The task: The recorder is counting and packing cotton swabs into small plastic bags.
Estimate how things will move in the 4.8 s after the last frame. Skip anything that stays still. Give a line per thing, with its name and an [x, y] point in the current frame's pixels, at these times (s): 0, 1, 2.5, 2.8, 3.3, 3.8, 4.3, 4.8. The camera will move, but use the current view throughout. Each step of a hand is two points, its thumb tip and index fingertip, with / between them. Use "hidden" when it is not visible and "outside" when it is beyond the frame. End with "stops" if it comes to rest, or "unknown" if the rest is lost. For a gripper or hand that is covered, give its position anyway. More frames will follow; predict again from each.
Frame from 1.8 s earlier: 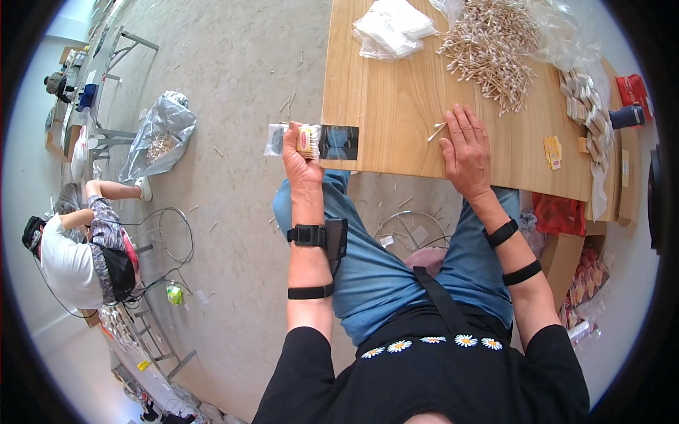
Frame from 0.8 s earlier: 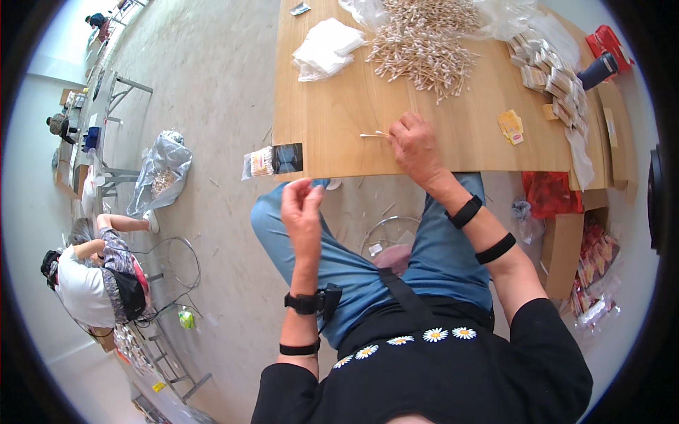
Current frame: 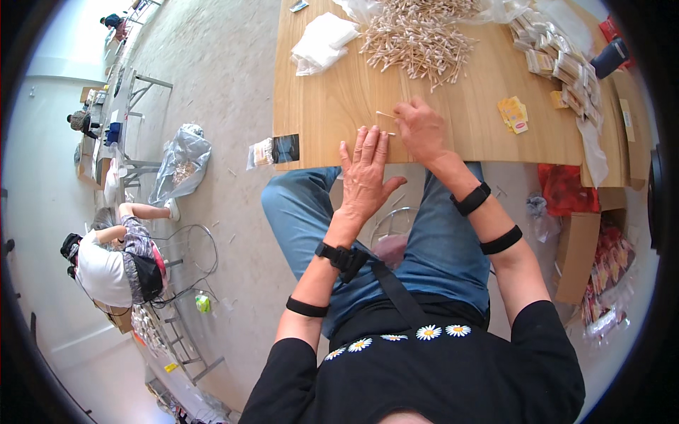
right hand: [397, 120]/[397, 118] [417, 94]/[419, 90] [400, 121]/[401, 122] [403, 98]/[402, 97] [443, 101]/[441, 98] [404, 109]/[405, 108] [424, 92]/[423, 90] [410, 97]/[414, 98]

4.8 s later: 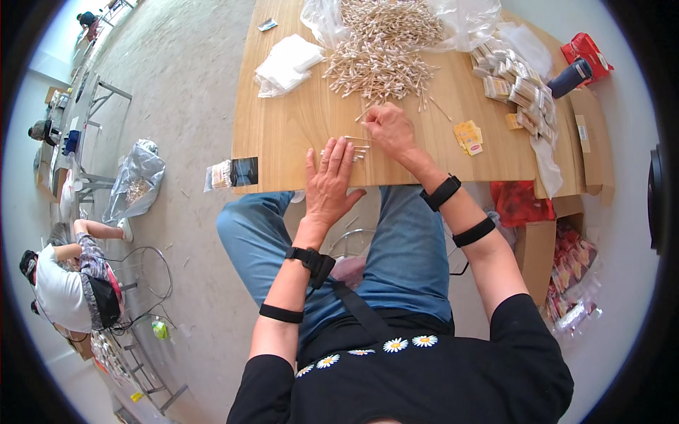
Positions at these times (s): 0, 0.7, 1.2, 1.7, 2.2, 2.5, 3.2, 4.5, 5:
right hand: [369, 122]/[373, 123] [360, 121]/[363, 120] [382, 124]/[384, 125] [394, 117]/[398, 115] [393, 129]/[391, 128] [383, 134]/[382, 132] [375, 133]/[374, 129] [406, 114]/[406, 113] [409, 130]/[410, 127]

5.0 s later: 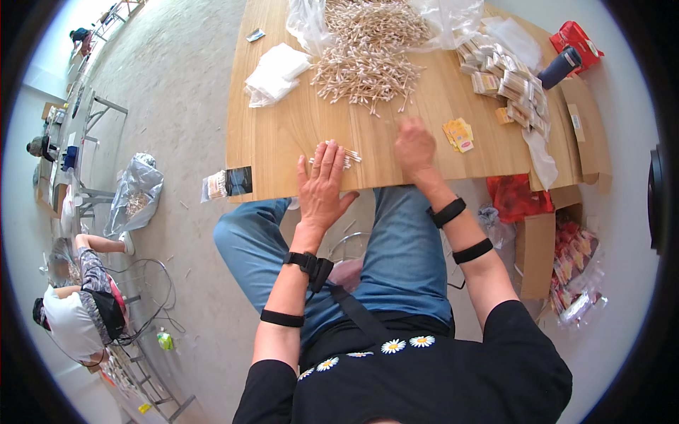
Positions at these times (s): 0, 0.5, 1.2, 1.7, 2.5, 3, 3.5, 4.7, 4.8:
small bunch of cotton swabs: [345, 158] [341, 155] [315, 162] [304, 168] [290, 172] [290, 172] [295, 171] [307, 166] [303, 166]
left hand: [353, 196]/[341, 148] [351, 198]/[338, 148] [316, 186]/[311, 153] [306, 186]/[294, 156] [296, 200]/[271, 161] [296, 200]/[277, 159] [302, 192]/[287, 159] stops
right hand: [399, 132]/[400, 129] [357, 149]/[356, 136] [322, 187]/[322, 149] [316, 186]/[307, 152] [308, 194]/[298, 158] [309, 196]/[296, 154] [309, 186]/[296, 156] [319, 203]/[320, 149] [318, 203]/[313, 148]

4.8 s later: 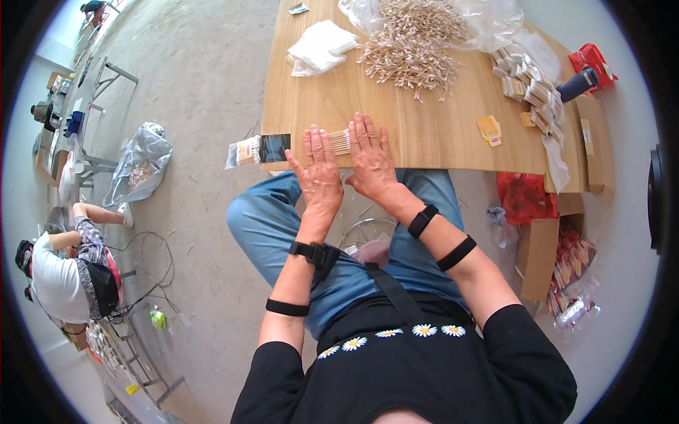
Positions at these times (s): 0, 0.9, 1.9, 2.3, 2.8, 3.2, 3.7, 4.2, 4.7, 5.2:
small clear bag of cotton swabs with yellow label: [244, 152] [244, 152] [262, 154] [262, 155] [249, 153] [247, 153] [249, 152] [247, 153] [245, 152] [237, 153]
small bunch of cotton swabs: [338, 142] [329, 146] [342, 149] [284, 153] [269, 151] [279, 147] [276, 149] [271, 150] [267, 151] hidden
left hand: [335, 171]/[323, 133] [336, 179]/[317, 139] [253, 142]/[263, 143] [257, 144]/[267, 144] [241, 145]/[250, 145] [243, 145]/[246, 142] [243, 145]/[247, 142] [243, 145]/[249, 143] [242, 139]/[249, 140] [248, 140]/[252, 140]
right hand: [349, 180]/[353, 125] [346, 180]/[337, 132] [349, 185]/[343, 131] [295, 189]/[288, 135] [272, 172]/[273, 133] [294, 181]/[300, 123] [282, 183]/[288, 129] unknown

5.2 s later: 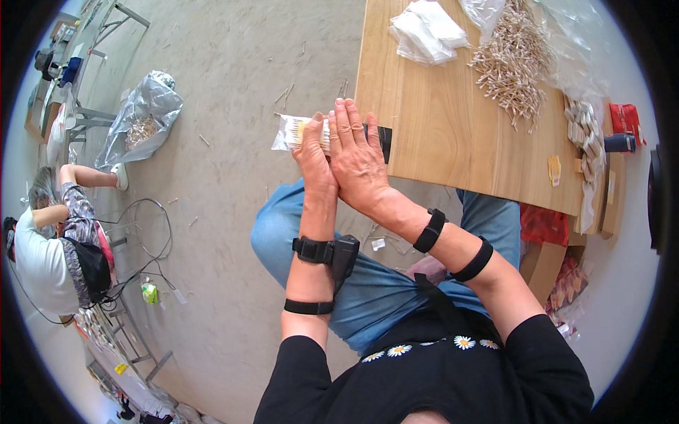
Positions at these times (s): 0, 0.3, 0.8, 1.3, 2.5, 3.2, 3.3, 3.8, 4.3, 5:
small clear bag of cotton swabs with yellow label: [301, 132] [286, 135] [263, 149] [371, 203] [517, 240] [509, 239] [512, 242] [505, 239] [509, 243] [513, 241]
left hand: [316, 117]/[318, 117] [300, 118]/[303, 116] [253, 131]/[266, 130] [379, 178]/[399, 167] [528, 210]/[523, 210] [522, 209]/[521, 211] [533, 211]/[529, 213] [523, 207]/[520, 209] [524, 214]/[523, 213] [522, 208]/[525, 207]
right hand: [334, 158]/[335, 115] [322, 157]/[314, 115] [317, 144]/[310, 110] [418, 200]/[415, 198] [519, 269]/[528, 260] [536, 243]/[532, 246] [533, 245]/[530, 246] [510, 261]/[514, 256] [532, 243]/[524, 252] [550, 230]/[551, 229]

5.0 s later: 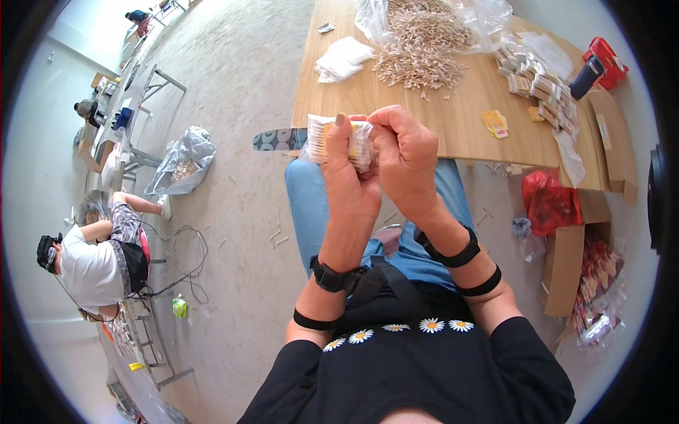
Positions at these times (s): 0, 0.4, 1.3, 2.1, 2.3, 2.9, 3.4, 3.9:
small clear bag of cotton swabs with yellow label: [338, 143] [351, 144] [370, 127] [365, 162] [366, 156] [374, 154] stops
left hand: [333, 119]/[352, 122] [294, 129]/[330, 126] [323, 140]/[345, 138] [345, 141]/[352, 125] [338, 136]/[340, 118] [330, 126]/[345, 127] [331, 124]/[345, 133] [332, 116]/[341, 136]
right hand: [378, 126]/[374, 123] [385, 120]/[381, 116] [343, 144]/[348, 132] [357, 186]/[351, 174] [369, 171]/[362, 160] [401, 128]/[382, 143] [409, 118]/[388, 143] [399, 124]/[388, 148]

